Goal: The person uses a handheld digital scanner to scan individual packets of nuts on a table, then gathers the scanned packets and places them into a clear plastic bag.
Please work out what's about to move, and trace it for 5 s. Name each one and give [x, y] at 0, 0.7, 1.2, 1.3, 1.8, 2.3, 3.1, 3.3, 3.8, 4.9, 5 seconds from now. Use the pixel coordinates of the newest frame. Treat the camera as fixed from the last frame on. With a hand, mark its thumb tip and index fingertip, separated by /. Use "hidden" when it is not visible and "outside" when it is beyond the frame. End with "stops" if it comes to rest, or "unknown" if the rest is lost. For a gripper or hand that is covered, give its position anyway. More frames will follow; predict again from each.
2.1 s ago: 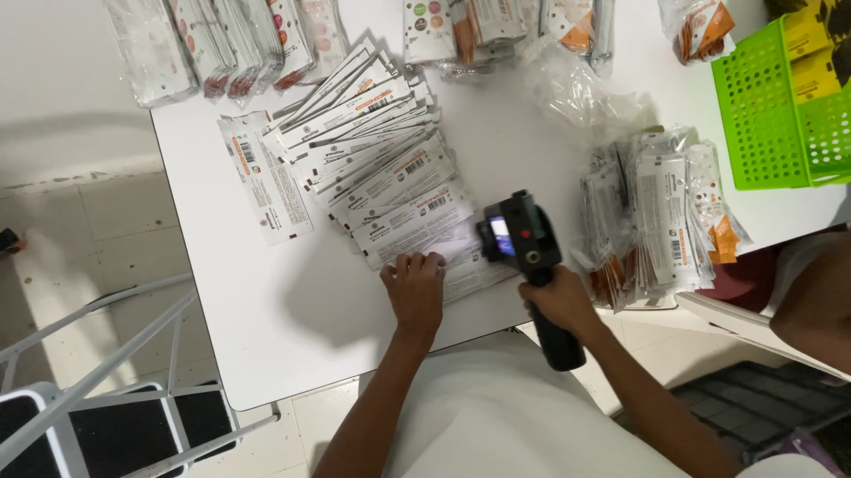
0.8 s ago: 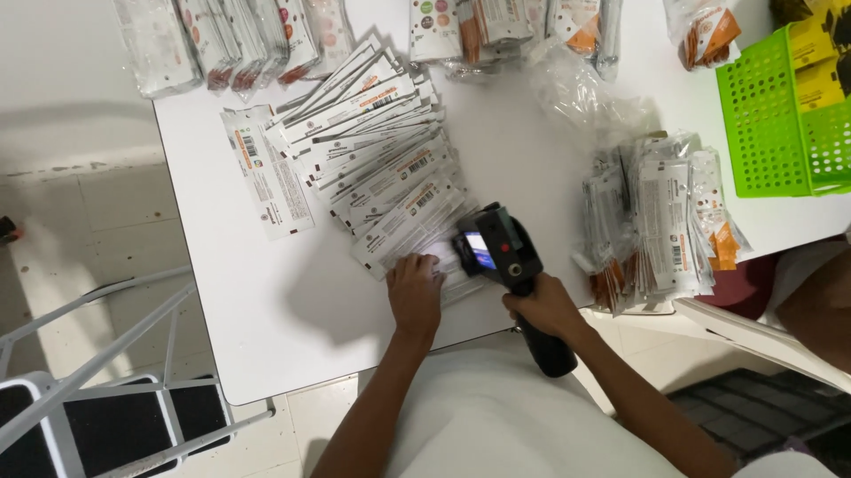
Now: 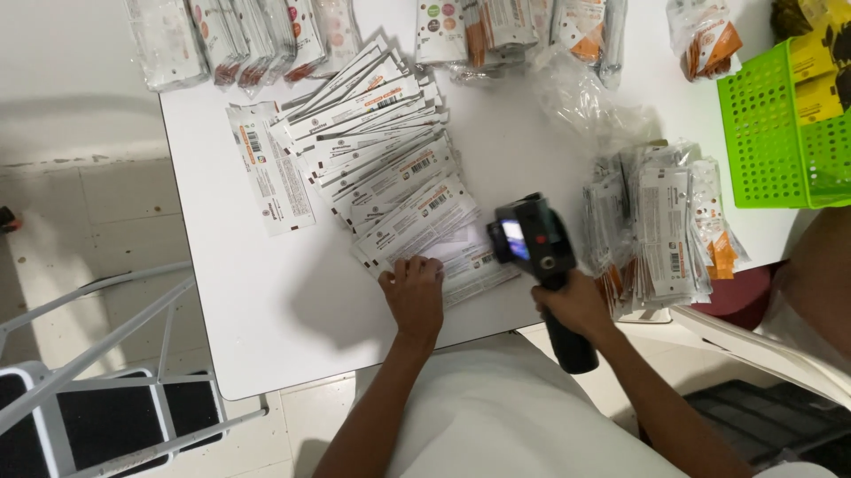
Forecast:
black handheld scanner: [547, 266] [513, 278] [522, 278] [512, 278] [528, 274] [560, 266] [572, 262] [570, 265] [514, 273] [561, 259] [556, 263]
left hand: [439, 273]/[436, 268] [445, 280]/[437, 267] [448, 277]/[435, 265] [444, 282]/[436, 272] [446, 276]/[436, 256] [409, 248]/[396, 227] [439, 279]/[432, 266] [438, 277]/[432, 268] [439, 277]/[432, 269] [435, 265]/[428, 263] [409, 249]/[399, 232]
right hand: [530, 296]/[539, 303] [504, 308]/[515, 319] [510, 308]/[523, 318] [502, 309]/[513, 317] [512, 306]/[520, 316] [530, 293]/[544, 305] [542, 293]/[556, 280] [547, 294]/[554, 295] [507, 307]/[515, 310] [534, 284]/[548, 297] [530, 291]/[541, 303]

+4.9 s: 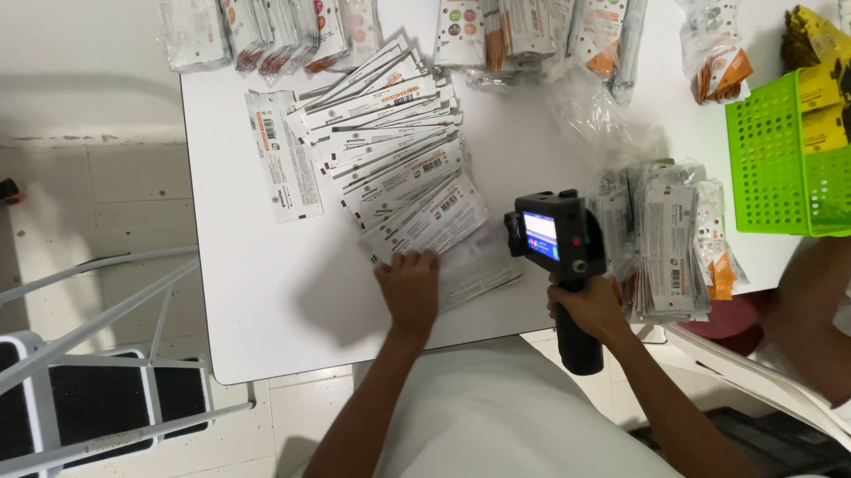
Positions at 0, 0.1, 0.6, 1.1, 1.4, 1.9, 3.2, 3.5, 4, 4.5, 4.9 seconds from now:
black handheld scanner: [565, 264] [560, 268] [540, 265] [577, 273] [584, 273] [589, 279] [578, 282] [579, 280] [577, 282] [525, 278] [532, 282]
left hand: [439, 263]/[432, 260] [414, 245]/[406, 227] [441, 278]/[438, 270] [437, 270]/[432, 272] [437, 254]/[425, 234] [480, 298]/[476, 250] [437, 279]/[430, 269] [438, 280]/[431, 271] [425, 259]/[418, 257] [437, 278]/[431, 271] [446, 270]/[436, 260]
right hand: [537, 288]/[549, 302] [532, 295]/[543, 307] [526, 296]/[535, 301] [553, 305]/[558, 305] [560, 302]/[565, 302] [557, 305]/[569, 304] [555, 309]/[560, 319] [554, 310]/[558, 320] [544, 306]/[555, 315] [513, 307]/[520, 318] [514, 314]/[524, 328]

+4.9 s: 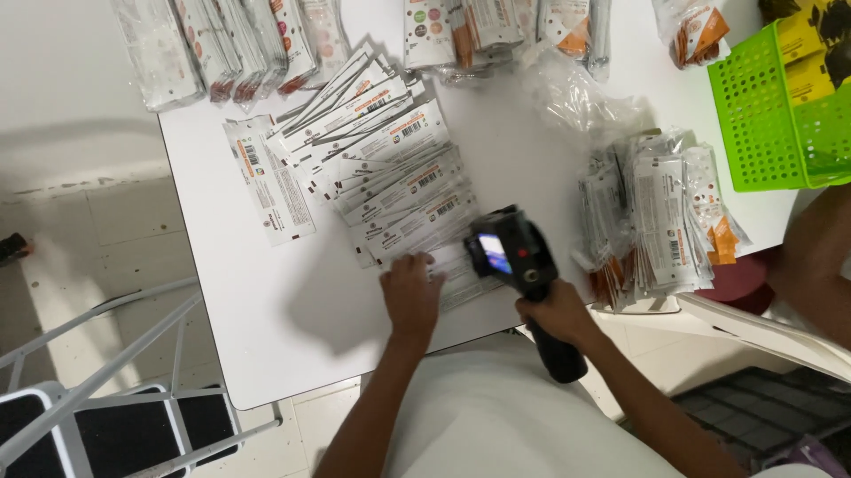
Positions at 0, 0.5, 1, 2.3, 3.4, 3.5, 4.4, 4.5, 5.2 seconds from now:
black handheld scanner: [527, 274] [562, 263] [511, 276] [522, 272] [546, 260] [563, 262] [529, 269] [549, 264] [546, 267]
left hand: [442, 272]/[431, 263] [439, 285]/[431, 275] [440, 280]/[430, 268] [444, 276]/[431, 262] [439, 283]/[432, 277] [434, 281]/[428, 279] [434, 285]/[427, 281] [433, 280]/[428, 278] [437, 277]/[433, 275]
right hand: [513, 308]/[525, 320] [534, 294]/[549, 295] [503, 308]/[511, 312] [508, 303]/[519, 309] [534, 294]/[540, 291] [542, 294]/[544, 292] [517, 302]/[525, 308] [529, 294]/[537, 301] [522, 295]/[529, 296]

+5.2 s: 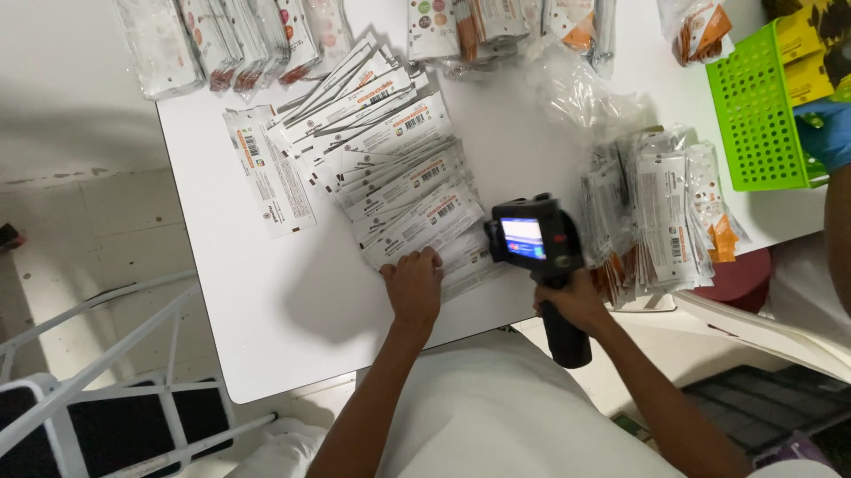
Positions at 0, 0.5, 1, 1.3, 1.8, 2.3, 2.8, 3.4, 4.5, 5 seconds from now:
black handheld scanner: [549, 263] [560, 218] [545, 156] [570, 167] stops
bunch of white and orange nut packets: [387, 161] [387, 161] [391, 162] [411, 181] [447, 210] [464, 228] [459, 268] [492, 295] [606, 260] [588, 260]
clear plastic bag: [580, 90] [580, 90] [580, 90] [580, 90] [580, 90] [580, 90] [580, 90] [580, 90] [580, 90] [651, 117]
left hand: [439, 272]/[436, 270] [401, 236]/[396, 228] [385, 72]/[314, 74] [426, 104]/[356, 93] [468, 214]/[420, 174] [478, 283]/[461, 221] [428, 273]/[452, 252] [566, 111]/[520, 120] [503, 74]/[539, 41] [613, 119]/[617, 102]
right hand: [526, 291]/[533, 291] [538, 251]/[535, 236] [558, 201]/[583, 194] [459, 231]/[474, 221] [447, 193]/[493, 170] [472, 242]/[477, 204] [461, 295]/[463, 191] [498, 276]/[476, 248] [606, 240]/[606, 214] [580, 258]/[577, 230]

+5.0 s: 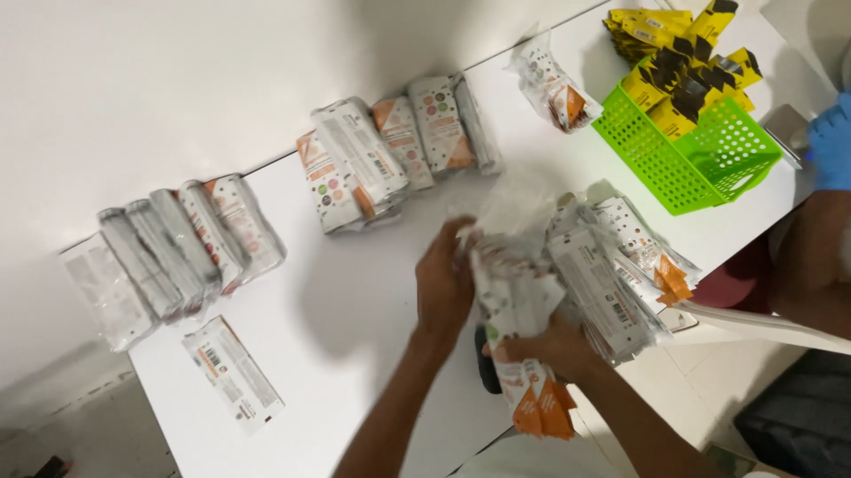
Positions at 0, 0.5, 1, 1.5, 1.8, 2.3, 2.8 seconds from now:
bunch of white and orange nut packets: [524, 332] [482, 359] [506, 374] [520, 341] [551, 323] [586, 292] [614, 280]
clear plastic bag: [505, 219] [431, 295] [486, 336] [502, 310] [501, 282] [538, 256] [580, 251]
bagged bundle of white and orange packets: [601, 285] [601, 285] [601, 285] [601, 285] [616, 232] [706, 208] [717, 208]
left hand: [471, 236]/[473, 219] [420, 313]/[417, 298] [520, 383]/[522, 366] [551, 343]/[522, 316] [544, 299]/[520, 284] [585, 268]/[568, 259] [623, 259]/[592, 248]
right hand: [497, 344]/[496, 315] [481, 391]/[472, 300] [512, 397]/[515, 372] [523, 394]/[544, 336] [587, 258]/[635, 216] [688, 208]/[715, 193] [701, 210]/[733, 181]

